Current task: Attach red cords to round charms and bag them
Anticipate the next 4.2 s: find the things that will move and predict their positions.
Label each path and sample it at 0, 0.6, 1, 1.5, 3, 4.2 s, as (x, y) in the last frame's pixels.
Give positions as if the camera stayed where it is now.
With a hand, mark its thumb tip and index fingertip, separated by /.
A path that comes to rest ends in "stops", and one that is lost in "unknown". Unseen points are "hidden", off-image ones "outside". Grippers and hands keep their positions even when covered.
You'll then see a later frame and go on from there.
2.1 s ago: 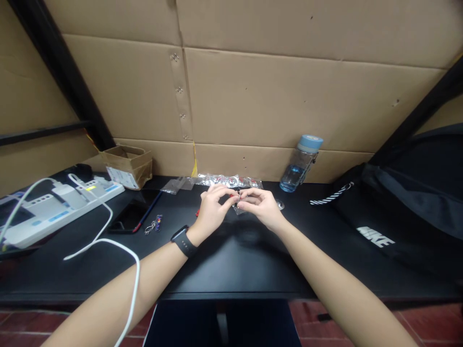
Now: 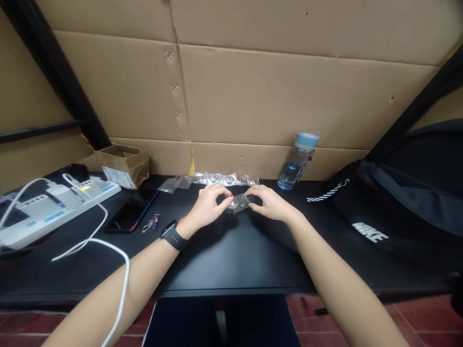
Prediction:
round silver charm: (234, 203) (237, 208) (235, 207) (241, 232) stops
round silver charm: (276, 201) (276, 201) (276, 201) (275, 200) (272, 190) (238, 197)
short red cord: (232, 198) (235, 200) (233, 202) (243, 227) (244, 234) (244, 234)
short red cord: hidden hidden hidden hidden (211, 206) (235, 197)
left hand: (233, 197)/(232, 201) (234, 201)/(234, 203) (234, 202)/(234, 204) (244, 229)/(244, 229) (210, 203)/(207, 207) (237, 198)/(235, 194)
right hand: (251, 204)/(243, 197) (248, 220)/(244, 220) (263, 200)/(256, 198) (275, 206)/(269, 197) (271, 196)/(267, 188) (241, 209)/(240, 189)

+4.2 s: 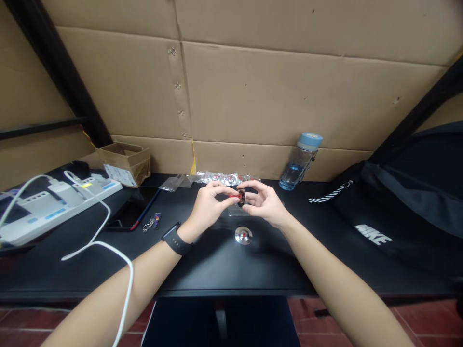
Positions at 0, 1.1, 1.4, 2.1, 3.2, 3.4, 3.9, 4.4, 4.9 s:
round silver charm: (244, 235) (244, 235) (244, 235) (244, 235) (244, 235) (244, 235) (244, 231) (239, 199) (239, 198)
round silver charm: (242, 198) (237, 196) (239, 196) (243, 212) (244, 215) (253, 211) (255, 210) (249, 200) (242, 197)
short red cord: (246, 235) (246, 235) (246, 235) (246, 235) (246, 235) (246, 235) (244, 227) (235, 198) (236, 198)
short red cord: (237, 197) (235, 195) (239, 197) (244, 210) (247, 210) (258, 208) (258, 206) (251, 196) (244, 195)
left hand: (239, 198)/(238, 194) (236, 195)/(236, 195) (237, 197)/(237, 198) (242, 212)/(243, 210) (244, 212)/(244, 210) (244, 227)/(246, 226) (243, 226)/(243, 229) (236, 198)/(235, 200) (236, 198)/(235, 198)
right hand: (243, 210)/(242, 189) (241, 201)/(238, 197) (242, 199)/(239, 200) (246, 215)/(249, 216) (251, 210)/(252, 211) (258, 207)/(259, 208) (261, 206)/(261, 208) (255, 196)/(255, 198) (243, 191)/(240, 193)

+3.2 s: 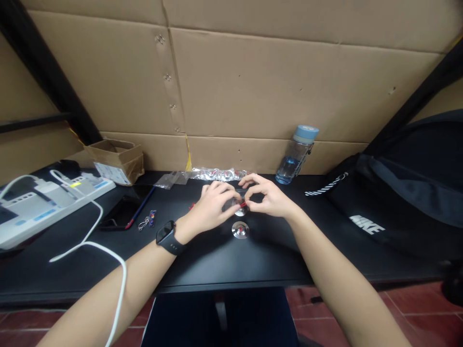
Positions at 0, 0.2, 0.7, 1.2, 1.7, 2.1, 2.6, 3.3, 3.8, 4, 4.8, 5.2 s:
round silver charm: (240, 229) (240, 229) (241, 225) (235, 194) (235, 193) (233, 190) (235, 191) (252, 200) (252, 201) (252, 202) (247, 204) (243, 204)
round silver charm: (240, 209) (249, 205) (250, 204) (245, 195) (237, 192) (235, 189) (236, 191) (253, 199) (253, 200) (253, 201) (248, 203) (244, 203)
small clear plastic bag: (234, 204) (234, 204) (234, 204) (234, 204) (234, 204) (234, 204) (234, 204) (237, 194) (233, 192) (233, 194) stops
short red cord: (242, 228) (242, 228) (241, 221) (231, 193) (232, 193) (230, 191) (232, 193) (256, 200) (257, 200) (255, 201) (249, 202) (246, 203)
short red cord: (243, 204) (254, 202) (255, 201) (248, 191) (240, 190) (240, 191) (241, 192) (257, 198) (259, 199) (257, 200) hidden hidden
left hand: (240, 207)/(241, 205) (240, 221)/(243, 220) (240, 220)/(240, 224) (232, 193)/(231, 195) (232, 193)/(231, 194) (230, 191)/(229, 192) (231, 194)/(231, 195) (233, 206)/(238, 199) (234, 207)/(238, 203) (236, 211)/(242, 207) (237, 222)/(243, 211) (235, 223)/(242, 213)
right hand: (248, 204)/(249, 206) (255, 201)/(256, 202) (257, 200)/(258, 202) (252, 190)/(251, 193) (238, 186)/(236, 188) (234, 200)/(234, 186) (236, 204)/(233, 182) (253, 209)/(248, 200) (254, 211)/(250, 202) (253, 210)/(251, 203) (246, 209)/(245, 203) (244, 210)/(244, 204)

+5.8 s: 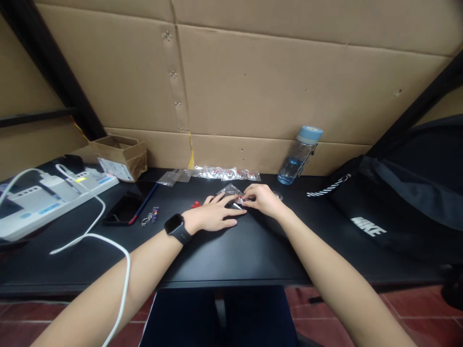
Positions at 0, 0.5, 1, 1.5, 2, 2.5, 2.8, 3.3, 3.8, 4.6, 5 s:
round silver charm: (238, 202) (236, 202) (238, 201) (234, 199) (230, 197) (237, 196) (236, 194) (233, 196) (235, 198) (233, 182) hidden
round silver charm: (239, 201) (237, 201) (239, 200) (236, 198) (232, 196) (239, 196) (237, 194) (235, 196) (236, 198) (234, 182) hidden
small clear plastic bag: (232, 196) (231, 195) (233, 197) (234, 194) (230, 197) (237, 196) (236, 193) (233, 196) (235, 198) (233, 182) (246, 173)
left hand: (237, 223)/(246, 212) (237, 224)/(246, 213) (236, 227)/(247, 215) (233, 226)/(243, 213) (222, 197)/(228, 190) (230, 196)/(229, 198) (226, 196)/(225, 202) (227, 195)/(222, 201) (226, 197)/(232, 199) (227, 187)/(225, 191) (208, 181)/(210, 181)
right hand: (242, 204)/(242, 201) (241, 201)/(242, 198) (240, 201)/(241, 193) (242, 200)/(242, 192) (238, 201)/(237, 193) (243, 196)/(244, 198) (244, 195)/(247, 201) (243, 198)/(237, 191) (237, 202)/(233, 196) (238, 186)/(242, 179) (250, 174)/(253, 170)

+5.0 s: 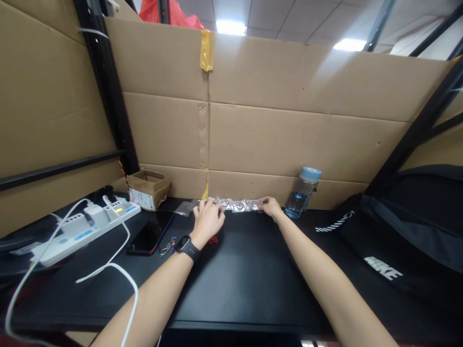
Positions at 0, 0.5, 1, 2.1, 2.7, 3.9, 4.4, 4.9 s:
round silver charm: hidden hidden (285, 228) (283, 227) (264, 224) (254, 228) stops
small clear plastic bag: hidden hidden (195, 198) (237, 221) stops
short red cord: hidden hidden hidden (214, 236) (232, 220) (249, 228) stops
left hand: (222, 212)/(223, 213) (199, 206)/(200, 207) (199, 194)/(198, 196) (213, 236)/(215, 234) (232, 221)/(232, 222) (251, 228)/(251, 228) stops
right hand: (258, 206)/(261, 202) (265, 210)/(267, 205) (286, 233)/(282, 221) (285, 233)/(281, 223) (264, 234)/(261, 216) (256, 239)/(255, 219) stops

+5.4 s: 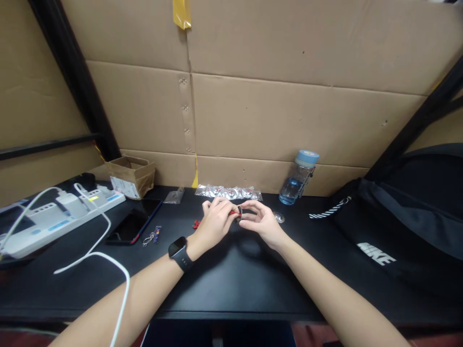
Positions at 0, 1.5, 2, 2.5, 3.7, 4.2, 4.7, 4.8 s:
round silver charm: (239, 213) (240, 213) (246, 234) (247, 234) (250, 222) stops
round silver charm: (279, 218) (279, 218) (279, 218) (279, 218) (277, 215) (278, 214) (272, 201) (260, 201)
short red cord: (237, 215) (239, 212) (243, 220) (247, 229) (251, 218) stops
short red cord: hidden hidden hidden hidden hidden (199, 222) (216, 194) (224, 200)
left hand: (236, 213)/(236, 216) (238, 213)/(239, 215) (242, 222)/(242, 225) (248, 235)/(247, 235) (199, 226)/(204, 220) (193, 228)/(200, 221) (215, 197)/(216, 198) (226, 201)/(225, 203)
right hand: (242, 225)/(243, 207) (244, 216)/(242, 216) (250, 228)/(249, 230) (251, 225)/(250, 228) (279, 224)/(273, 209) (278, 222)/(274, 213) (268, 210)/(268, 196) (262, 207)/(264, 192)

